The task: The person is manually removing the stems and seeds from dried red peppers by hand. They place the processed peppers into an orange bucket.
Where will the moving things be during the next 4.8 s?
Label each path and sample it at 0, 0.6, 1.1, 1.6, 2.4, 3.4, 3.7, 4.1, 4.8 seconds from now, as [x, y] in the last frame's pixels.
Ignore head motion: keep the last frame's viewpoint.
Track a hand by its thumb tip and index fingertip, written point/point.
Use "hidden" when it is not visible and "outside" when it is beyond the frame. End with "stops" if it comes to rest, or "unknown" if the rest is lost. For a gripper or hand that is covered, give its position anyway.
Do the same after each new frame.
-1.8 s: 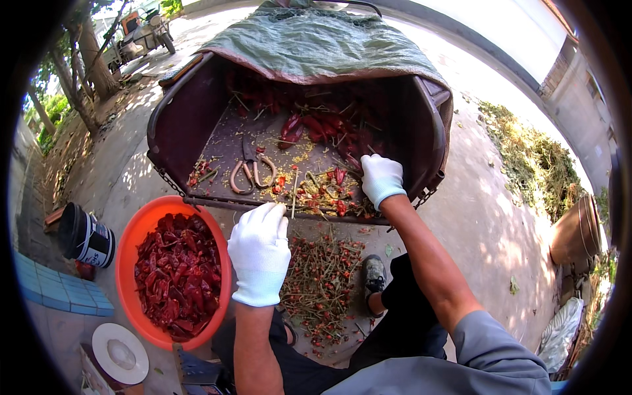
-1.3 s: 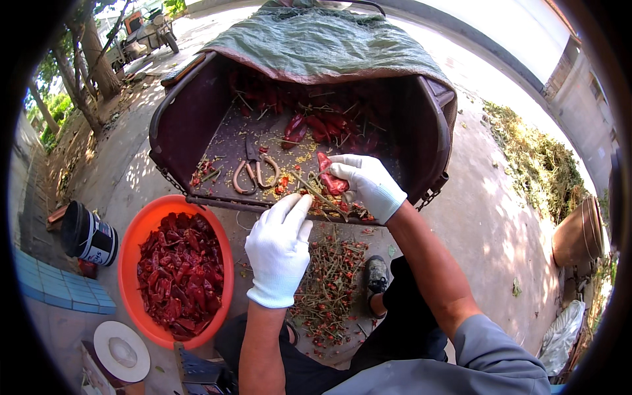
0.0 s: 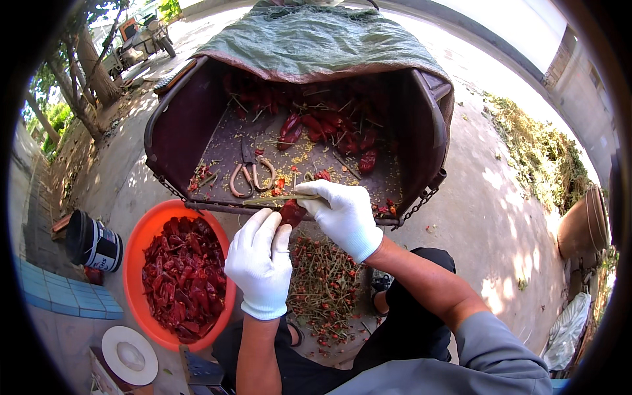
dried red pepper: [291, 212] [291, 228] [257, 241] [270, 227] [272, 251] [282, 265] [253, 263] [257, 260] [284, 255]
long pale pepper stem: [281, 198] [268, 202] [303, 154] [280, 192] [266, 203] [302, 192] hidden hidden hidden
left hand: [284, 229]/[269, 208] [297, 234]/[287, 228] [250, 220]/[261, 210] [288, 222]/[280, 209] [270, 221]/[277, 214] [287, 233]/[286, 234] [244, 231]/[246, 210] [249, 228]/[252, 208] [285, 216]/[285, 214]
right hand: [302, 203]/[299, 187] [293, 209]/[292, 204] [321, 170]/[318, 174] [294, 206]/[300, 201] [294, 205]/[288, 211] [308, 205]/[309, 198] [330, 201]/[318, 190] [328, 182]/[335, 176] [300, 217]/[296, 207]

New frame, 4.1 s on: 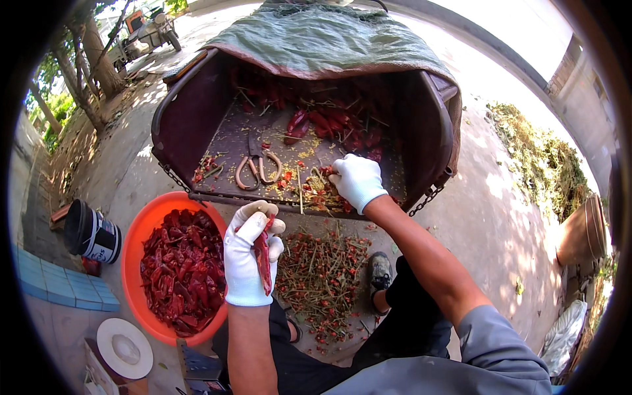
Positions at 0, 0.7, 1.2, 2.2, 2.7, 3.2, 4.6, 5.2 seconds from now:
dried red pepper: [263, 253] [289, 249] [284, 251] [291, 257] [287, 264] [303, 271] [281, 263] [278, 259]
plump dark red pepper: [374, 154] [374, 154] [369, 164] [302, 224] [291, 248] hidden [293, 248] [294, 241]
small dried red pepper: hidden hidden hidden hidden [346, 166] [297, 218] [271, 211] [272, 213]
wrinkled dried red pepper: hidden hidden hidden hidden hidden hidden [352, 145] [333, 157]
left hand: [256, 220]/[260, 200] [293, 210]/[292, 207] [283, 210]/[284, 209] [294, 209]/[296, 217] [286, 211]/[291, 211] [310, 219]/[298, 202] [273, 215]/[275, 207] [275, 218]/[270, 202]
right hand: [333, 179]/[340, 173] [307, 211]/[303, 201] [371, 165]/[369, 161] [354, 157]/[347, 151] [349, 163]/[347, 161] [321, 199]/[310, 198] [356, 148]/[351, 131] [342, 166]/[339, 165]

